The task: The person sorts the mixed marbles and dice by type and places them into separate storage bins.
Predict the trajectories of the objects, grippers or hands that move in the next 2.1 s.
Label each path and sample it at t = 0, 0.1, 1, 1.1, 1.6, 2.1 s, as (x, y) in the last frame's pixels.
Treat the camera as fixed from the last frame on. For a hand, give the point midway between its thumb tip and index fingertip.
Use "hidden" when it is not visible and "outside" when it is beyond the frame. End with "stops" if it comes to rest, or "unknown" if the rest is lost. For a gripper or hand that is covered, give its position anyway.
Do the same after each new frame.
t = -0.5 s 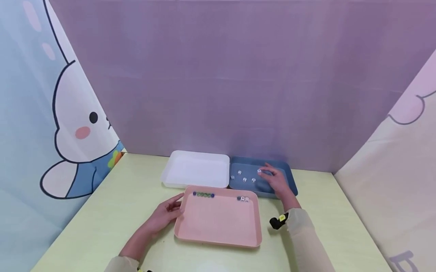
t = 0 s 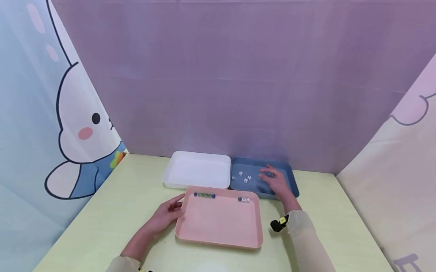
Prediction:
right hand: (259, 174) (259, 174) (254, 176) (252, 176) (245, 181) (241, 194)

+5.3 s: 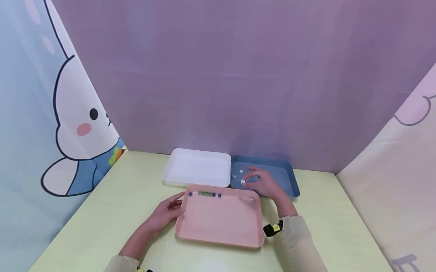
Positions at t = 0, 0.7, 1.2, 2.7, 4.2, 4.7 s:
white die: (243, 181) (256, 175) (259, 174) (261, 175) hidden hidden
right hand: (241, 183) (254, 176) (257, 176) (260, 175) (248, 198) (250, 202)

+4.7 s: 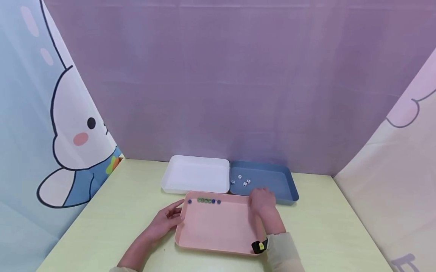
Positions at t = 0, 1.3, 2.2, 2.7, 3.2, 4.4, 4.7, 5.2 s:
white die: hidden (249, 190) (262, 177) (262, 176) (262, 179) hidden hidden hidden
right hand: (251, 205) (248, 192) (260, 178) (261, 177) (263, 175) (262, 180) (264, 185) (265, 203)

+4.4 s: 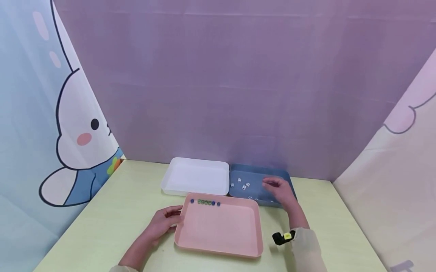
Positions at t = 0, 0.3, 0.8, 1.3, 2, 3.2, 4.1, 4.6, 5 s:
left hand: (182, 213) (181, 213) (182, 213) (182, 213) (183, 212) (188, 213) (203, 195) (223, 194) (223, 202)
right hand: (261, 183) (263, 188) (264, 206) (260, 217) (257, 222) (262, 227) stops

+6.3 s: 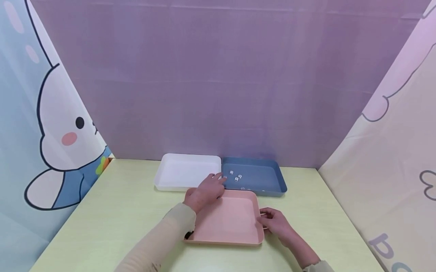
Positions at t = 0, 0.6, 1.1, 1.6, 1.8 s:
blue glass marble: hidden hidden (221, 182) (221, 169) (221, 168)
left hand: (217, 195) (221, 197) (220, 184) (220, 171) (219, 170)

